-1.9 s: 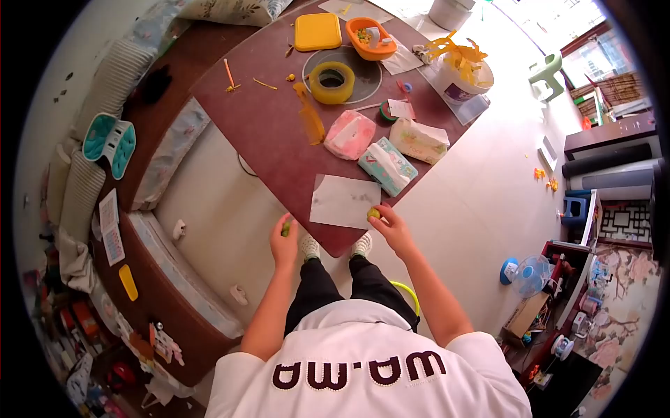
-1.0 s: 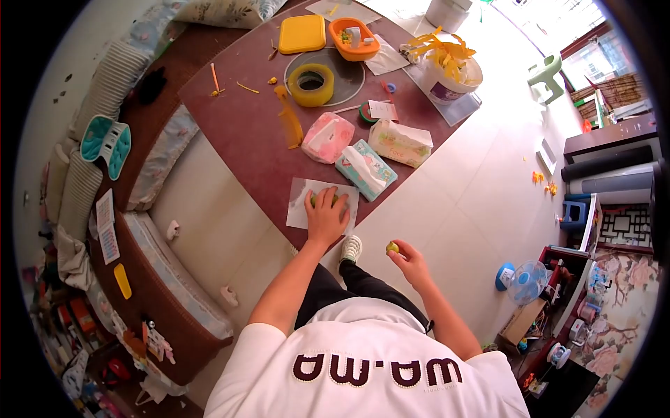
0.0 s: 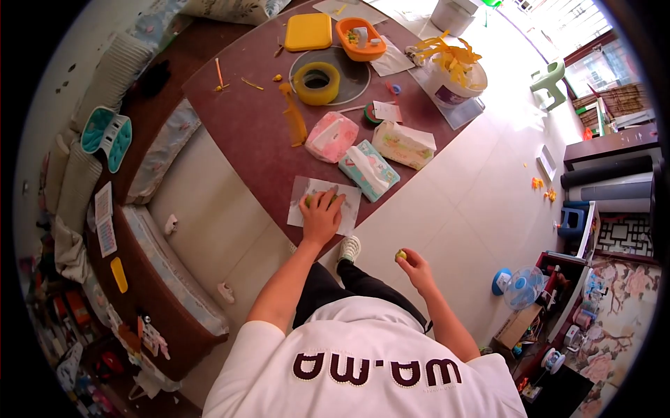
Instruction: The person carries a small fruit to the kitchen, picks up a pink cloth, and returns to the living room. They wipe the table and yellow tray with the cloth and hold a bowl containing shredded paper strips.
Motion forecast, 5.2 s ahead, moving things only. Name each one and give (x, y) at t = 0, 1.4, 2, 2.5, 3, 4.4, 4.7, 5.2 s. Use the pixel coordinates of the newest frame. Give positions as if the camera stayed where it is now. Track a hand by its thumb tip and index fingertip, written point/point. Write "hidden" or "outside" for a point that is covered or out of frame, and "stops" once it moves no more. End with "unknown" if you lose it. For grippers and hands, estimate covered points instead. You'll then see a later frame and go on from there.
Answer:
bitten yellow-green fruit: (401, 255) (376, 240) (381, 244) (380, 245) (376, 241) (360, 191) (389, 137) (199, 116)
bunch of three green fruits: (320, 200) (328, 210) (327, 212) (332, 208) (329, 209) (288, 247) (252, 248) (187, 184)
clean white tissue: (365, 166) (365, 166) (365, 166) (365, 166) (365, 166) (365, 166) (380, 150) (217, 125)
left hand: (337, 209)/(342, 197) (340, 221)/(338, 200) (336, 229)/(332, 209) (339, 224)/(337, 209) (341, 224)/(336, 208) (265, 239)/(285, 233) (232, 241)/(249, 234) (177, 181)/(187, 174)
right hand: (398, 259)/(401, 251) (374, 247)/(376, 234) (377, 250)/(378, 238) (377, 251)/(379, 239) (375, 247)/(375, 236) (361, 199)/(362, 182) (383, 145)/(387, 138) (194, 119)/(203, 117)

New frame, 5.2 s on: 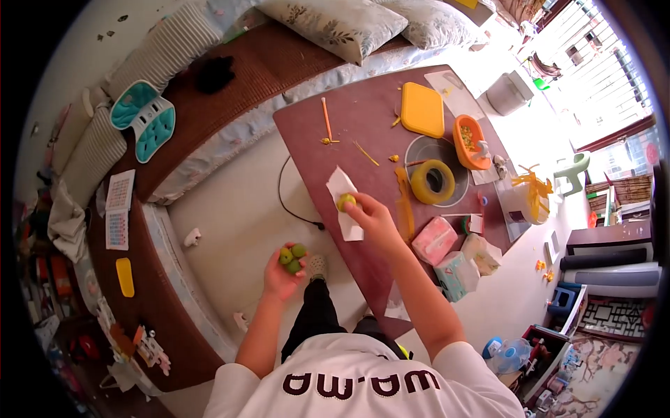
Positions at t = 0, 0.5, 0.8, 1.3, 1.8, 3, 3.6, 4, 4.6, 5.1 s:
bitten yellow-green fruit: (347, 202) (371, 175) (395, 185) (408, 213) (393, 255) (400, 274) (416, 289) (485, 395) hidden hidden
bunch of three green fruits: (292, 257) (316, 179) (357, 183) (376, 177) (377, 177) (382, 176) (374, 182) (374, 182) (374, 182) hidden
clean white tissue: (344, 204) (353, 182) (371, 179) (371, 184) (371, 184) (371, 184) (371, 184) (371, 184) (371, 184) hidden
left hand: (277, 250)/(292, 245) (324, 175)/(326, 171) (367, 184)/(364, 174) (380, 191)/(383, 178) (381, 189)/(387, 176) (387, 179)/(393, 172) (362, 182)/(371, 170) (348, 188)/(358, 172) (420, 363)/(433, 360) outside
right hand: (346, 208)/(345, 200) (374, 171)/(369, 172) (397, 182)/(396, 181) (408, 215)/(410, 210) (395, 257)/(395, 250) (402, 277)/(402, 268) (421, 292)/(419, 283) (478, 405)/(491, 377) unknown

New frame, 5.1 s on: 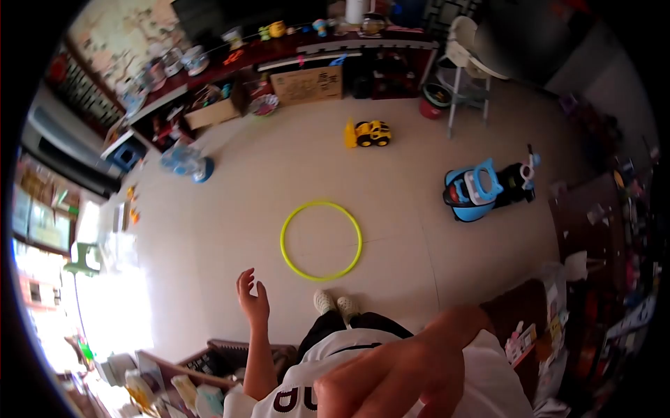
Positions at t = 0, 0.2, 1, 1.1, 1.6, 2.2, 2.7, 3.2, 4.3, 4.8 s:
bitten yellow-green fruit: hidden hidden (546, 113) (540, 109) (525, 76) (558, 89) (578, 91) (589, 108) (615, 154) (623, 164)
left hand: (257, 284)/(252, 271) (278, 256)/(274, 241) (397, 129)/(395, 121) (395, 121)/(393, 114) (434, 59)/(433, 60) (528, 62)/(534, 70) (537, 69)/(540, 76) (578, 95)/(581, 101) (611, 137)/(612, 141) (612, 141)/(612, 145)
right hand: outside (470, 407)/(372, 405) (557, 117)/(533, 108) (550, 112)/(528, 105) (532, 77)/(520, 75) (562, 89)/(555, 89) (580, 93)/(575, 89) (591, 109)/(588, 108) (616, 154)/(615, 153) (624, 165)/(623, 163)

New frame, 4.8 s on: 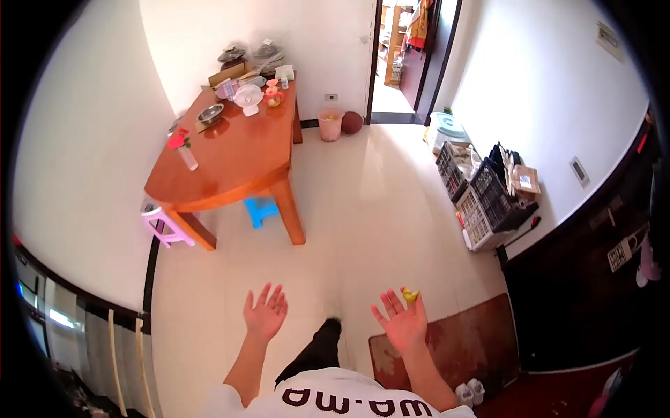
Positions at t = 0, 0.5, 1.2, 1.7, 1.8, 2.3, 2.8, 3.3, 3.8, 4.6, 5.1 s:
bitten yellow-green fruit: (409, 295) (431, 152) (426, 80) (425, 63) (426, 64) (417, 49) (394, 36) (374, 29) (344, 21) (318, 10) (301, 6)
left hand: (253, 290)/(272, 286) (345, 131)/(358, 133) (354, 91)/(359, 95) (385, 60)/(390, 63) (391, 60)/(396, 62) (388, 54)/(391, 56) (375, 43)/(378, 44) (355, 38)/(357, 39) (328, 38)/(330, 40) (300, 32)/(301, 33) (281, 32)/(282, 33)
right hand: (419, 295)/(404, 291) (438, 151)/(427, 150) (430, 81)/(424, 80) (427, 62)/(424, 64) (429, 64)/(426, 65) (419, 48)/(416, 49) (396, 35)/(393, 36) (375, 28)/(374, 29) (346, 20)/(343, 21) (320, 9)/(316, 10) (303, 6)/(300, 6)

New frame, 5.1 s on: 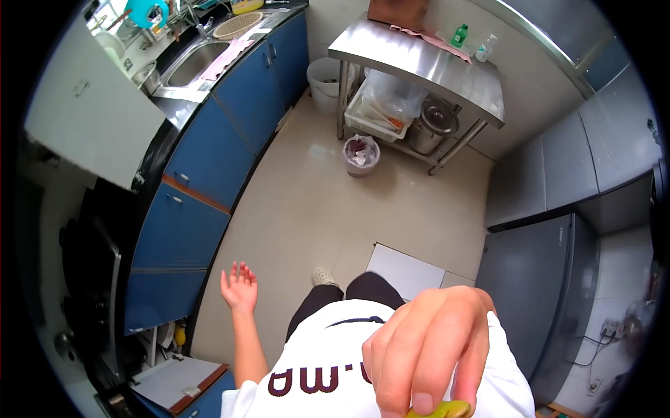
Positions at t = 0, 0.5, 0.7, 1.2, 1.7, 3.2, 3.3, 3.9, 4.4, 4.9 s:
bitten yellow-green fruit: (442, 411) hidden hidden hidden outside outside outside outside (410, 13) (414, 27)
pink cloth: (225, 61) (225, 61) (225, 61) (225, 61) (227, 61) (363, 72) (361, 72) (358, 69) (353, 70) (349, 73)
left hand: (222, 271)/(234, 263) (245, 140)/(256, 139) (244, 107)/(254, 107) (231, 47)/(235, 48) (223, 59)/(221, 59) (364, 66)/(367, 64) (363, 66)/(366, 65) (361, 62)/(364, 62) (355, 63)/(357, 64) (350, 67)/(351, 68)
right hand: (472, 406)/(435, 407) (403, 5)/outside outside outside outside outside outside outside (409, 9)/(416, 15) (414, 24)/(420, 30)

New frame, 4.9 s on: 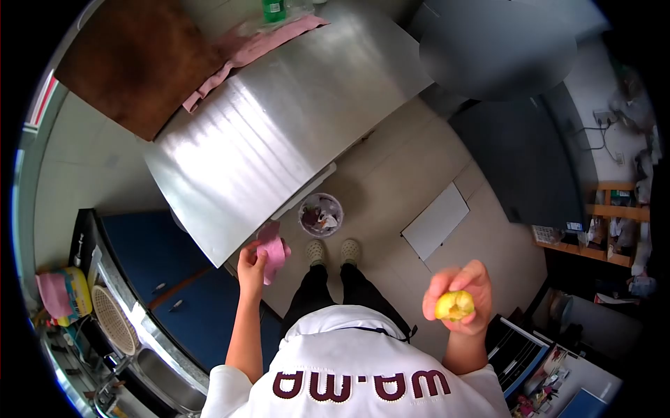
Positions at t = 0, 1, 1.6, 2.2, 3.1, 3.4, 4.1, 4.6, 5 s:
pink cloth: (272, 252) (401, 251) (545, 304) (569, 282) (584, 300) (585, 307) (583, 329) (573, 360) (563, 379)
left hand: (265, 251)/(260, 242) (397, 248)/(397, 235) (549, 301)/(555, 292) (562, 290)/(560, 285) (586, 291)/(585, 291) (587, 300)/(587, 300) (584, 325)/(584, 325) (574, 357)/(572, 360) (567, 363)/(566, 363)
right hand: (468, 321)/(456, 284) outside (543, 307)/(538, 298) (567, 289)/(563, 289) (582, 309)/(581, 309) (580, 313)/(580, 313) (581, 334)/(581, 333) (572, 361)/(571, 361) (564, 378)/(563, 378)

